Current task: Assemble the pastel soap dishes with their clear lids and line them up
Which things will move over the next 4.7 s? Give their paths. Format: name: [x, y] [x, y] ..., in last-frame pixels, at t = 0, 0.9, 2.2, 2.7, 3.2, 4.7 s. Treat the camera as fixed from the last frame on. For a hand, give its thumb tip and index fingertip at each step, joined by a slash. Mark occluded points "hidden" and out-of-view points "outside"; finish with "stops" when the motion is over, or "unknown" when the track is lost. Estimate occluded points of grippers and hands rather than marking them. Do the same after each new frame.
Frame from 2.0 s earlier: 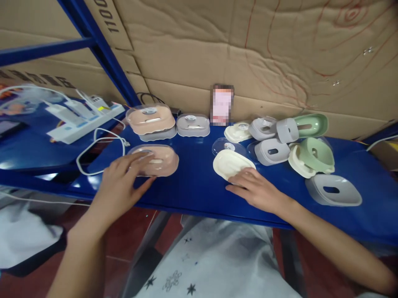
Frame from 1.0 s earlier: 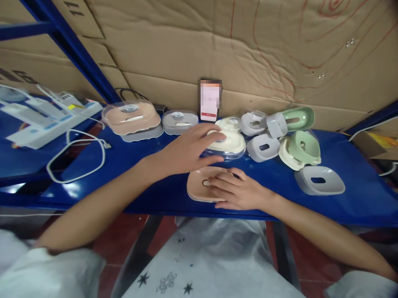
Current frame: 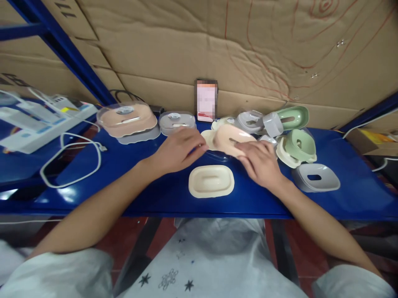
pink slotted soap dish: [234, 140] [247, 142] [243, 143] stops
pink slotted soap dish: [129, 120] [129, 120] [146, 124] [211, 178] [206, 182] [280, 125]
cream oval tray: [211, 181] [252, 108] [249, 128] stops
cream oval tray: hidden hidden hidden [212, 193] hidden [221, 181]
clear lid with sticker: [124, 114] [124, 114] [145, 118] [210, 169] [207, 137] hidden
left hand: [208, 148]/[205, 150] [244, 126]/[244, 117] [164, 132]/[155, 105] [224, 194]/[227, 163] [215, 147]/[216, 127] [217, 202]/[219, 187]
right hand: [239, 159]/[233, 149] [261, 147]/[256, 132] [240, 158]/[238, 144] [229, 182]/[211, 182] [219, 192]/[211, 189] [284, 148]/[275, 136]

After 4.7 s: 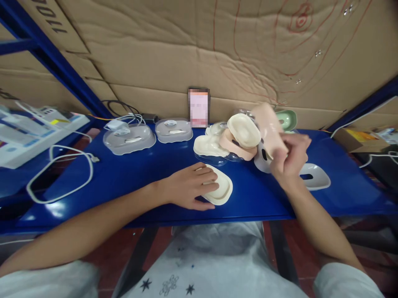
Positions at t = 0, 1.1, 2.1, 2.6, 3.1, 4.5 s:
pink slotted soap dish: [269, 129] [281, 127] stops
cream oval tray: [216, 185] [243, 133] [259, 112] stops
grey slotted soap dish: [174, 131] [174, 131] [179, 141] [178, 139] [174, 144] [174, 144]
grey slotted soap dish: [129, 139] [129, 139] [129, 139] [129, 139] [131, 141] [122, 143]
clear lid with sticker: [173, 126] [173, 126] [175, 134] [167, 127] stops
left hand: [214, 206]/[216, 191] [197, 152]/[200, 132] [182, 144]/[180, 136] [181, 143]/[180, 137] [151, 142]/[141, 122] [136, 141]/[131, 137]
right hand: [275, 151]/[266, 139] [261, 149]/[252, 141] [219, 180]/[211, 174] [220, 179]/[212, 173] [221, 178]/[212, 173] [219, 181]/[212, 176]

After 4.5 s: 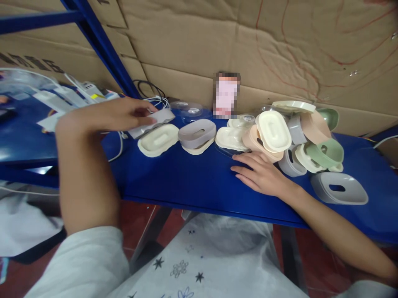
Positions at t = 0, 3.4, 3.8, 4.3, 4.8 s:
pink slotted soap dish: [261, 145] [261, 145] [261, 145] [261, 145] [263, 137]
grey slotted soap dish: [151, 123] [187, 105] stops
left hand: [163, 123]/[157, 119] [250, 152]/[258, 147] [220, 154]/[218, 164] [223, 158]/[232, 154] [230, 149]/[237, 139]
right hand: [239, 175]/[232, 169] [263, 131]/[259, 131] [231, 191]/[225, 189] [262, 150]/[262, 148] [266, 148]/[269, 137]

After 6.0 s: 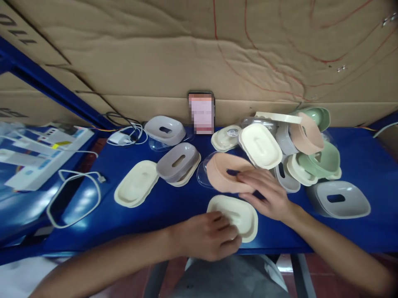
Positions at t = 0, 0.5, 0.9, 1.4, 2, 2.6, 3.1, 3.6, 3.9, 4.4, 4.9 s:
pink slotted soap dish: [230, 173] [241, 223] [229, 217] [226, 223] [215, 211] [219, 224] [195, 230] [93, 242] [120, 203] [124, 202] [124, 202]
cream oval tray: [233, 218] [208, 221] hidden hidden hidden hidden hidden hidden hidden hidden hidden
cream oval tray: [261, 146] [261, 146] [261, 146] [252, 181] [254, 184] stops
cream oval tray: [137, 183] [137, 183] [137, 183] [137, 183] [137, 183] [137, 183] [137, 183] [151, 193] [180, 218] [194, 217] [205, 214]
clear lid with sticker: [210, 171] [210, 171] [210, 171] [210, 171] [210, 183] [213, 223] [189, 233] [82, 245] [114, 204] [118, 203] [118, 203]
left hand: [235, 243]/[239, 239] [214, 263]/[225, 266] [214, 238]/[215, 212] [216, 245]/[218, 225] [206, 232]/[186, 198] [210, 240]/[206, 204] [183, 251]/[179, 222] [100, 257]/[57, 244] [126, 219]/[67, 213] [181, 245]/[186, 234] [192, 239]/[193, 226]
right hand: [241, 195]/[238, 178] [246, 248]/[236, 235] [237, 237]/[222, 231] [254, 210]/[242, 199] [229, 209]/[218, 187] [230, 240]/[208, 227] [209, 232]/[192, 211] [153, 213]/[151, 211] [186, 242]/[175, 233] [236, 201]/[223, 185] [197, 161]/[190, 155]

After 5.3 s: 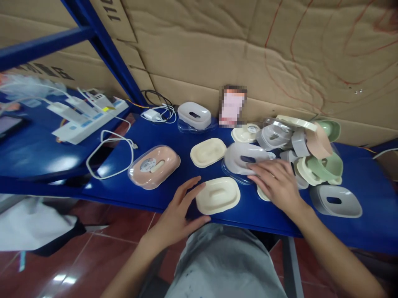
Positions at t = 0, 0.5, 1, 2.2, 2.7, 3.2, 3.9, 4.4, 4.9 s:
cream oval tray: [264, 191] [264, 191] [264, 191] [264, 191] [264, 191] [264, 191] [264, 191] [264, 191] [273, 191]
grey slotted soap dish: [248, 159] [268, 164] [269, 169] [234, 198] [228, 203] [227, 200] [236, 185] [214, 157] [214, 157]
cream oval tray: [208, 152] [207, 155] [198, 179] [190, 178] [190, 178] [190, 178] [189, 178] [221, 203] [218, 193]
cream oval tray: [218, 195] [217, 194] [236, 193] [232, 199] [227, 203] [227, 199] hidden hidden hidden
clear lid with sticker: [235, 173] [235, 173] [235, 173] [235, 173] [235, 173] [234, 177] [235, 183] [214, 154] [214, 154]
left hand: [205, 207]/[205, 182] [200, 168]/[203, 166] [186, 202]/[190, 195] [216, 217]/[220, 207] [214, 219]/[217, 211] [216, 217]/[210, 188] [196, 208]/[198, 189] [207, 221]/[218, 217] [209, 209]/[216, 206]
right hand: [252, 175]/[247, 166] [260, 187]/[256, 172] [252, 211]/[248, 205] [246, 218]/[233, 213] [257, 196]/[251, 184] [246, 196]/[239, 177] [246, 204]/[236, 188] [246, 176]/[243, 157] [272, 213]/[262, 199]

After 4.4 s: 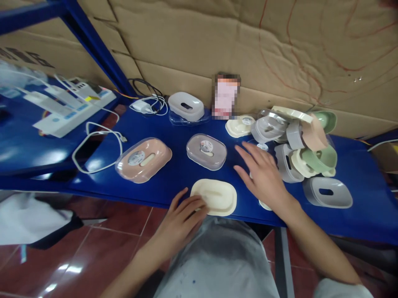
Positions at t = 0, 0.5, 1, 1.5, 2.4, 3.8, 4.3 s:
cream oval tray: [266, 199] [264, 184] [257, 187] [257, 187] [257, 187] [248, 187] hidden
grey slotted soap dish: [288, 163] [288, 163] [289, 159] [290, 160] [248, 189] [246, 191] [257, 184]
cream oval tray: [213, 197] [211, 187] [205, 184] [203, 185] [201, 184] [194, 183] [193, 185]
clear lid with sticker: [260, 150] [260, 150] [260, 150] [260, 150] [260, 150] [250, 183] [259, 181]
left hand: [199, 214]/[209, 211] [201, 203]/[208, 200] [211, 206]/[218, 199] [233, 202]/[238, 199] [209, 199]/[213, 187] [229, 206]/[238, 194] [216, 199]/[219, 190]
right hand: [238, 170]/[235, 150] [264, 206]/[254, 193] [284, 176]/[297, 165] [293, 174]/[292, 167] [301, 204]/[304, 192] [258, 205]/[257, 188] [258, 201]/[258, 185]

